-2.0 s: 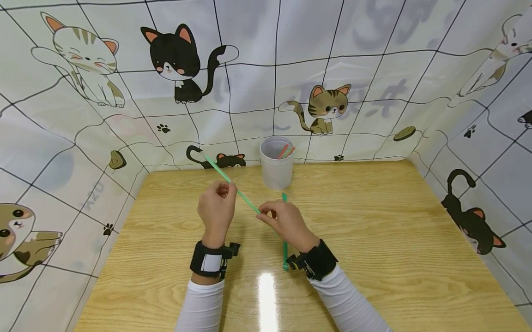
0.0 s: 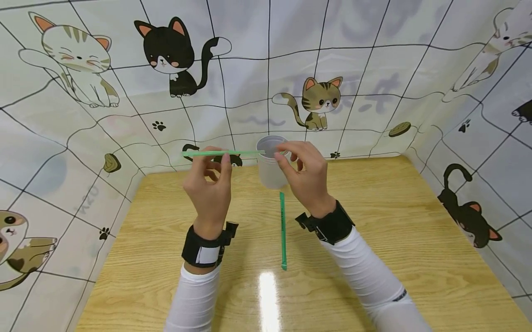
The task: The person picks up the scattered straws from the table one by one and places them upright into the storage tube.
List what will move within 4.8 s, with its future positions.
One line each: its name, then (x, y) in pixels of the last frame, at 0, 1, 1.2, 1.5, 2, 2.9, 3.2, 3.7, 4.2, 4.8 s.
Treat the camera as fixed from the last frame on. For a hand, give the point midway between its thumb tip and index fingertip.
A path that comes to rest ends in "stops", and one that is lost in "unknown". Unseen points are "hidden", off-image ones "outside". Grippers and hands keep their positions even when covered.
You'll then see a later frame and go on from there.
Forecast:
light green wrapped straw: (230, 153) (269, 143) (270, 144) (269, 147) stops
left hand: (226, 151) (269, 139) (271, 142) (271, 147) (271, 151) (241, 160) (242, 167) (240, 170) stops
right hand: (281, 152) (287, 144) (288, 144) (288, 145) (290, 146) (285, 168) (286, 175) (287, 175) (289, 180) (287, 203)

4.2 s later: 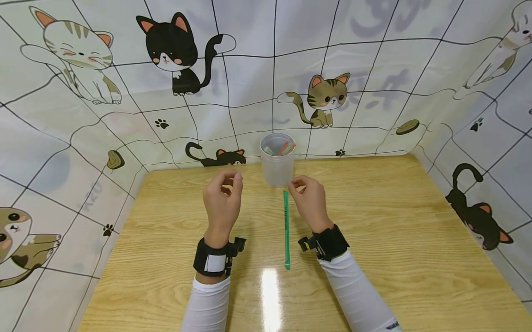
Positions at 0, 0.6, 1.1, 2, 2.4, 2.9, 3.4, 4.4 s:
dark green wrapped straw: (287, 230) (287, 230) (286, 230) (290, 228) (292, 207) (302, 183) (308, 190) (333, 144)
left hand: (242, 176) (242, 177) (248, 181) (249, 181) (252, 176) (255, 176) (265, 191) (285, 180)
right hand: (292, 184) (289, 207) (289, 215) (293, 215) (296, 197) (303, 177) (317, 181) (333, 152)

